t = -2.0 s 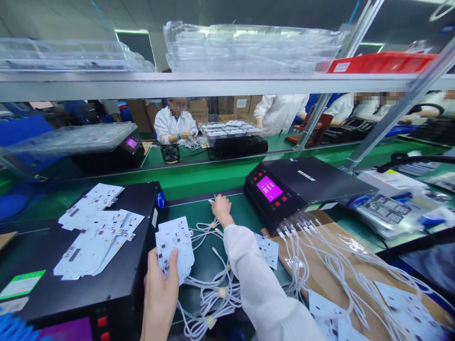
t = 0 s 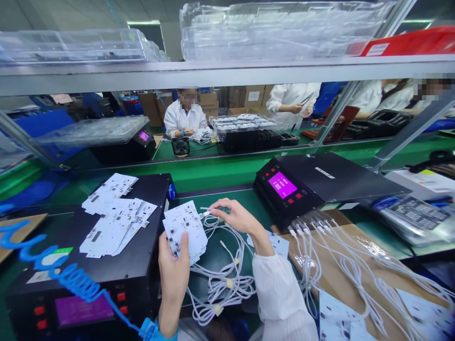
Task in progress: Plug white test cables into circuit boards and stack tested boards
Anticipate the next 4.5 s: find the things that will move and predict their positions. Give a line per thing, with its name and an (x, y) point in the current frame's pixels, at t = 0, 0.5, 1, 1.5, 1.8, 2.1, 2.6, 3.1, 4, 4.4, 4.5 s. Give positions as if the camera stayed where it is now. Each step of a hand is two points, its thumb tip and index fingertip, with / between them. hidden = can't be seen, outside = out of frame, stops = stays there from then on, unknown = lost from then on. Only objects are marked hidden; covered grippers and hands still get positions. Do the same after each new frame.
white circuit board: (185, 227) (190, 223) (191, 224) (188, 220) (187, 211) (188, 209) (190, 208) stops
white circuit board: (192, 248) (199, 248) (202, 252) (200, 246) (198, 238) hidden hidden hidden hidden hidden hidden
white test cable: (212, 220) (218, 217) (221, 217) (218, 201) (223, 198) stops
left hand: (185, 230)/(173, 224) (190, 227)/(177, 218) (191, 228)/(186, 223) (189, 223)/(185, 223) (189, 221)/(187, 224) (190, 221)/(189, 226) (195, 225)/(192, 226) (195, 227)/(193, 229) (199, 227)/(195, 228) stops
right hand: (210, 209)/(207, 212) (215, 206)/(213, 210) (215, 207)/(212, 211) (219, 198)/(217, 196) (199, 213)/(195, 212) (192, 216)/(189, 215) (191, 220)/(188, 218) stops

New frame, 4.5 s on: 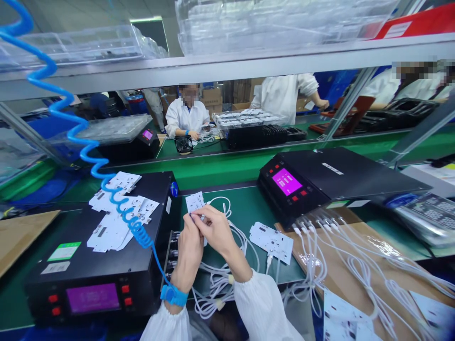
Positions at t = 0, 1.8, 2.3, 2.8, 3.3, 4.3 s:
white circuit board: (195, 204) (206, 199) stops
white circuit board: hidden (182, 271) (179, 249) (187, 236) (189, 239) (192, 229)
white test cable: hidden (193, 234) (203, 232) (214, 224) (216, 225) hidden
left hand: (200, 224)/(198, 222) (183, 270)/(176, 264) (186, 252)/(160, 236) (189, 232)/(161, 220) (190, 234)/(167, 219) (193, 231)/(185, 221)
right hand: (194, 215)/(190, 217) (201, 221)/(197, 219) (202, 215)/(200, 216) (215, 220)/(212, 223) (214, 225)/(212, 231) (200, 226)/(191, 221)

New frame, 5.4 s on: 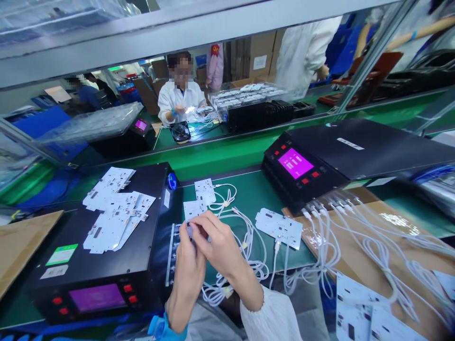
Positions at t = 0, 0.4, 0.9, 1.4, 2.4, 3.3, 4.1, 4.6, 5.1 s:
white circuit board: (194, 216) (195, 214) (198, 209) (196, 201) (198, 209) (198, 209) (198, 209) (198, 209) hidden
white circuit board: hidden hidden hidden hidden (121, 223) (117, 223) (121, 222) (125, 227) (175, 228)
white test cable: hidden hidden hidden hidden (233, 213) (241, 215) (241, 214) (252, 216) (252, 216)
left hand: (201, 232)/(197, 224) (204, 230)/(195, 222) (202, 229)/(196, 217) (201, 235)/(180, 215) unknown
right hand: (193, 227)/(186, 227) (195, 225)/(190, 225) (196, 223)/(190, 222) (198, 194)/(194, 193) (234, 211)/(234, 210) (254, 224)/(251, 223) (246, 220)/(246, 218) (144, 231)/(154, 214) (193, 231)/(205, 213)

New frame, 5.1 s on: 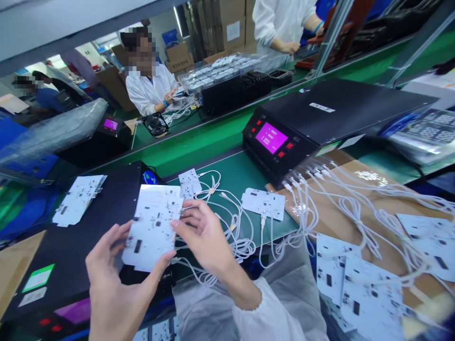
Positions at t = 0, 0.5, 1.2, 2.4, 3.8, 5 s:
white circuit board: (153, 227) (192, 227) (191, 221) (181, 217) (180, 222) (198, 213)
white test cable: (231, 201) (228, 200) (226, 200) (212, 214) (213, 216) hidden
right hand: (164, 228)/(180, 207) (207, 225)/(214, 205) (232, 201)/(229, 201) (216, 217)/(214, 219) (226, 212)/(222, 208) (202, 231)/(191, 223)

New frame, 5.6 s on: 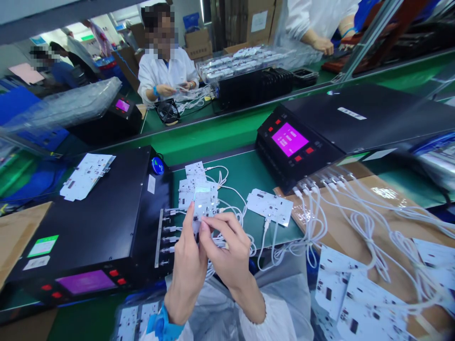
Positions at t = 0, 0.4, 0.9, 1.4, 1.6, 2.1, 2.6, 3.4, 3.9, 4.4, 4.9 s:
white circuit board: (205, 205) (205, 204) (209, 200) (207, 196) (207, 194) (220, 194) (210, 195) (210, 202) stops
white circuit board: hidden hidden hidden hidden hidden (180, 203) (175, 207) (182, 216) (178, 218) (190, 225) (186, 222)
white test cable: hidden hidden hidden hidden hidden hidden hidden (228, 236) (225, 232) (228, 227) (224, 231)
left hand: (203, 231)/(192, 204) (203, 232)/(193, 205) (202, 231)/(197, 204) (205, 221)/(192, 196) (205, 216)/(196, 196) (203, 209)/(188, 203) (180, 222)/(175, 218) (184, 232)/(177, 228) (181, 236)/(165, 224) (183, 241)/(168, 220) (186, 232)/(160, 214)
right hand: (207, 224)/(200, 220) (208, 223)/(201, 219) (207, 221)/(200, 218) (203, 216)/(197, 210) (204, 211)/(197, 204) (222, 193)/(222, 192) (213, 193)/(213, 189) (234, 238)/(237, 239) (229, 235)/(222, 224) (227, 227)/(224, 231) (223, 232)/(217, 235)

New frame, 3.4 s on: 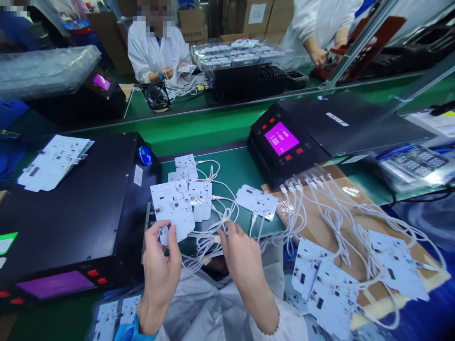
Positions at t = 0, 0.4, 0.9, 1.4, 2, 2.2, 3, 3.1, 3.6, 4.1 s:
white circuit board: (173, 210) (168, 213) (181, 220) (177, 217) (178, 221) (178, 223) (174, 218) (171, 219) (175, 217) (184, 219)
left hand: (174, 228)/(166, 223) (172, 232)/(154, 219) (174, 236)/(157, 215) (177, 228)/(148, 208) (179, 226)/(156, 207) (179, 227)/(160, 208) (173, 227)/(150, 207) (172, 226)/(151, 208) (174, 223)/(157, 208) (175, 230)/(169, 219)
right hand: (223, 232)/(226, 233) (219, 230)/(213, 219) (219, 223)/(216, 226) (215, 227)/(208, 230) (215, 233)/(210, 246) (214, 234)/(211, 249) (212, 233)/(209, 217) (216, 232)/(211, 220) (221, 240)/(217, 225) (189, 236)/(182, 226)

